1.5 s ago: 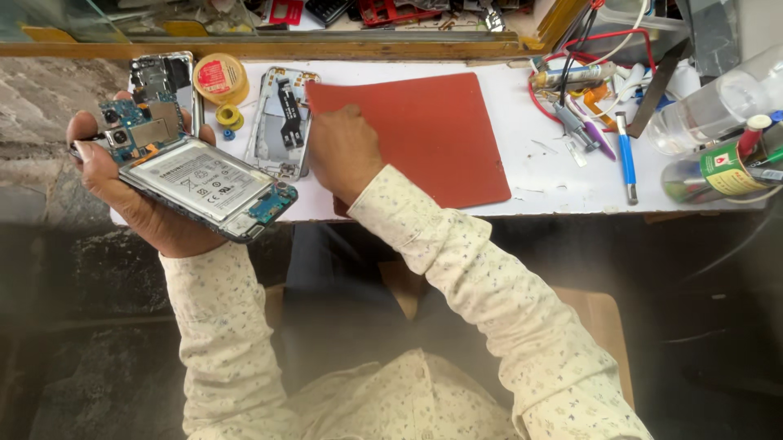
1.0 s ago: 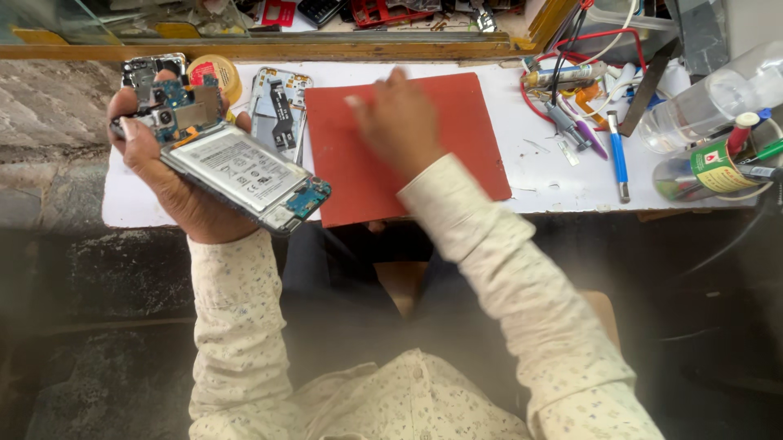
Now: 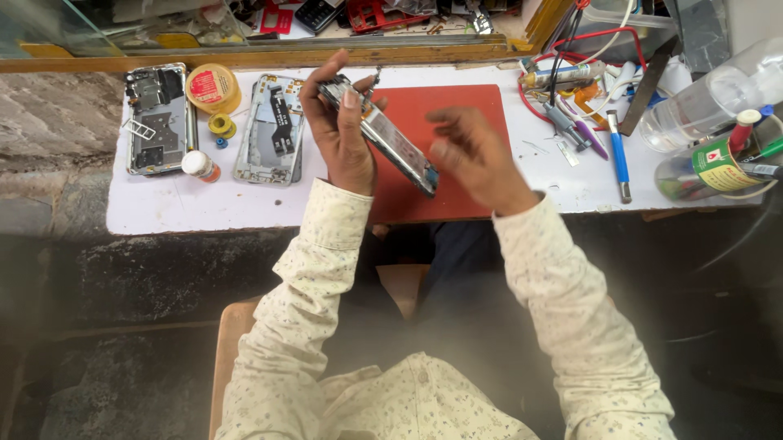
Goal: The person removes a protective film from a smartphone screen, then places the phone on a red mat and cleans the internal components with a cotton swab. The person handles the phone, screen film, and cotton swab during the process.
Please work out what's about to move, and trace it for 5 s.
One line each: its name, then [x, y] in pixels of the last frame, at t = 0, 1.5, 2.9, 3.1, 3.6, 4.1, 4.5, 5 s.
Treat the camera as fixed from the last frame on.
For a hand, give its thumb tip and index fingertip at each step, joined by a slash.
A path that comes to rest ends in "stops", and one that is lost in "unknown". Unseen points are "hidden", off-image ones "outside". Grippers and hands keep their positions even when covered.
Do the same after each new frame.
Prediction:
opened smartphone with exposed battery: [385, 134] [419, 143] [420, 141] [419, 141] [417, 142] [420, 139] [413, 135] [407, 145]
left hand: [349, 94]/[331, 67] [385, 110]/[381, 119] [377, 110]/[370, 113] [375, 112]/[369, 117] [375, 111]/[362, 109] [371, 105]/[377, 105] [381, 109]/[380, 109] [364, 131]/[355, 127]
right hand: [430, 143]/[428, 111] [423, 189]/[443, 136] [420, 190]/[441, 139] [421, 191]/[442, 139] [421, 192]/[440, 141] [423, 191]/[445, 140] [414, 192]/[441, 139] [428, 189]/[444, 126]

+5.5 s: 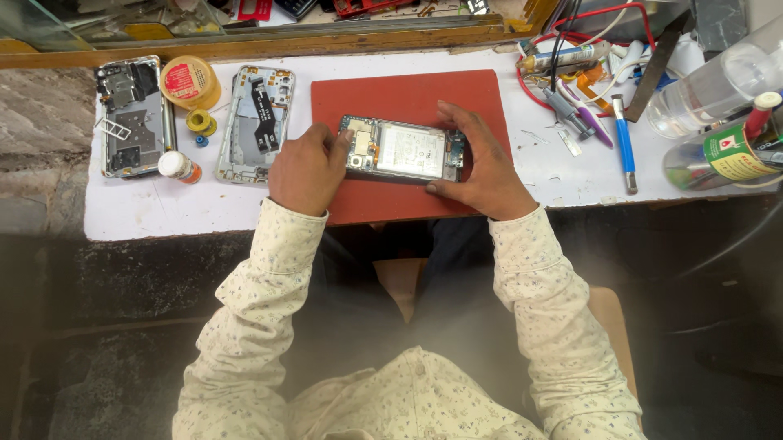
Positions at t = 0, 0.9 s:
left hand: [349, 134]/[329, 156] [364, 188]/[354, 115]
right hand: [430, 193]/[440, 107] [430, 189]/[433, 131]

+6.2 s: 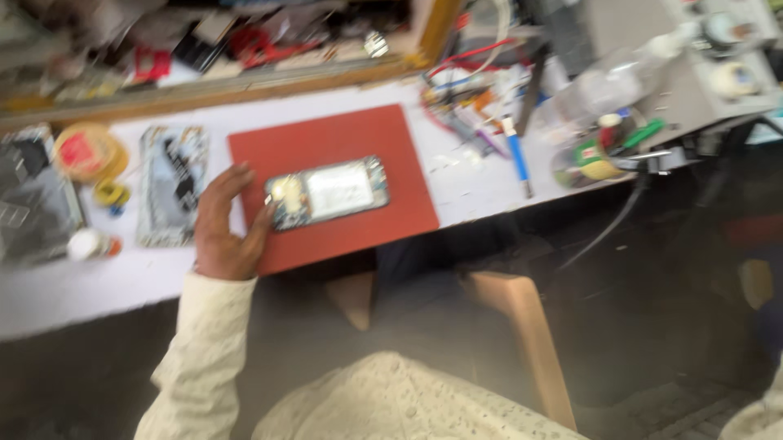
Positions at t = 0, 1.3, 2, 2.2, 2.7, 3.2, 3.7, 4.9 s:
white strip of adhesive film: hidden [352, 270] [334, 273] [335, 271] [283, 271] [283, 209] [273, 214] [242, 219]
left hand: [271, 208]/[249, 178] [339, 268]/[343, 275] [337, 276]/[329, 276] [337, 273]/[330, 272] [308, 262]/[303, 264] [312, 231]/[283, 206] [314, 228]/[277, 210] [286, 224]/[247, 215]
right hand: [651, 67]/[662, 59] [364, 256]/[374, 266] [351, 267]/[350, 263] [354, 268]/[355, 265] [348, 321]/[351, 317] [327, 230]/[320, 231] [334, 225]/[326, 219] [324, 212]/[329, 210]

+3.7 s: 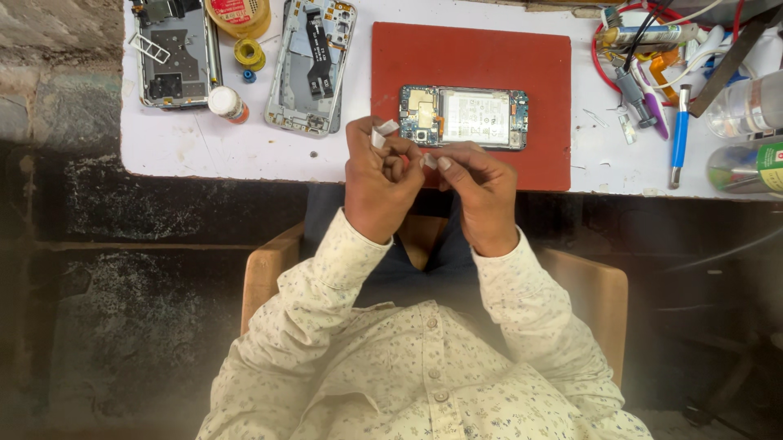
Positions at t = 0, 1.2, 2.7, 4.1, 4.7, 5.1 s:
white strip of adhesive film: [383, 132] [348, 129] [376, 121] [411, 149] [423, 162] [429, 167]
left hand: [419, 159]/[389, 129] [389, 147]/[355, 126] [386, 148]/[374, 115] [410, 150]/[408, 157] [430, 167]/[428, 153] [421, 167]/[421, 166]
right hand: [443, 162]/[434, 154] [432, 145]/[438, 145] [421, 142]/[450, 135] [415, 157]/[420, 157] [441, 166]/[445, 162] [449, 163]/[444, 164]

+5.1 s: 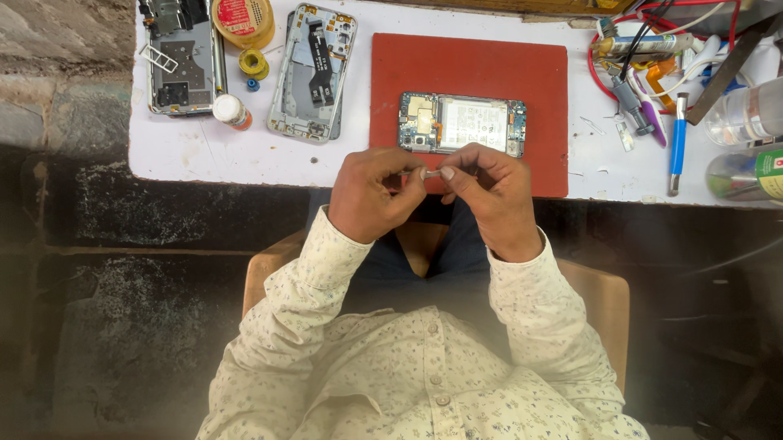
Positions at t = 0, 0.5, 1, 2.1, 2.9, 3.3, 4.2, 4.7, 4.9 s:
opened smartphone with exposed battery: [461, 125] [461, 125] [461, 125] [461, 125] [452, 124] [473, 129] [480, 137] stops
white strip of adhesive film: [428, 174] hidden hidden [363, 124] [412, 76] [401, 101] [398, 116] [397, 118] [395, 112]
small white piece of adhesive film: hidden hidden hidden [459, 166] [447, 104] [444, 129] stops
left hand: [420, 173]/[420, 172] [425, 187]/[422, 185] [424, 194]/[418, 192] [387, 118]/[382, 119] [426, 148]/[412, 75] [431, 142]/[408, 91] [426, 144]/[404, 114] [420, 146]/[402, 117] [425, 132]/[402, 112]
right hand: [448, 170]/[443, 170] [439, 184]/[435, 176] [436, 195]/[438, 190] [462, 174]/[459, 171] [461, 115]/[453, 104] [456, 183]/[451, 132] [426, 202]/[444, 140] stops

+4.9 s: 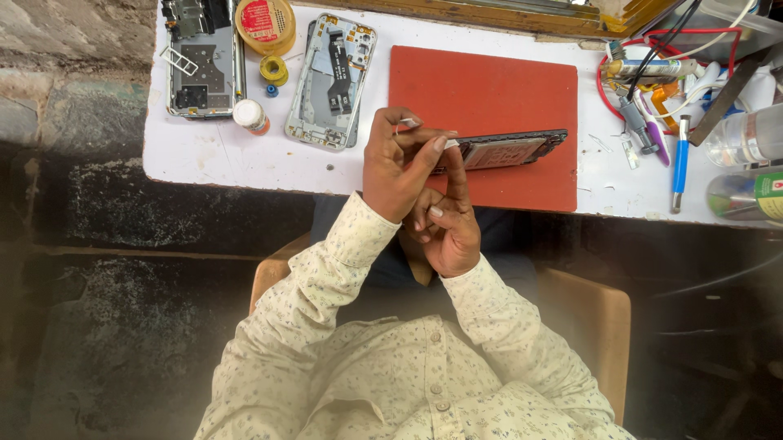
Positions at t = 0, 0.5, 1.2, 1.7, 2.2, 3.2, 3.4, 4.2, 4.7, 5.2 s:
opened smartphone with exposed battery: [495, 150] [495, 148] [487, 148] [483, 153] [477, 153] [462, 142] [457, 142] [469, 138] stops
white strip of adhesive film: [407, 122] [406, 118] [403, 126] [404, 132] [404, 133] [381, 88] [393, 82] [472, 165] [459, 192] [462, 178]
left hand: [437, 143]/[415, 123] [440, 135]/[414, 121] [435, 141]/[412, 130] [440, 148]/[412, 132] [433, 148]/[409, 133] [408, 114]/[391, 91] [412, 118]/[402, 80] [470, 182]/[481, 161] [457, 211]/[461, 176] [455, 213]/[478, 179]
right hand: [435, 213]/[450, 149] [439, 212]/[449, 147] [452, 139]/[474, 124] [453, 136]/[462, 140] [444, 134]/[459, 136] [515, 143]/[518, 131] [511, 142]/[520, 133] [487, 162]/[495, 156] [473, 207]/[486, 200] [474, 184]/[482, 172]

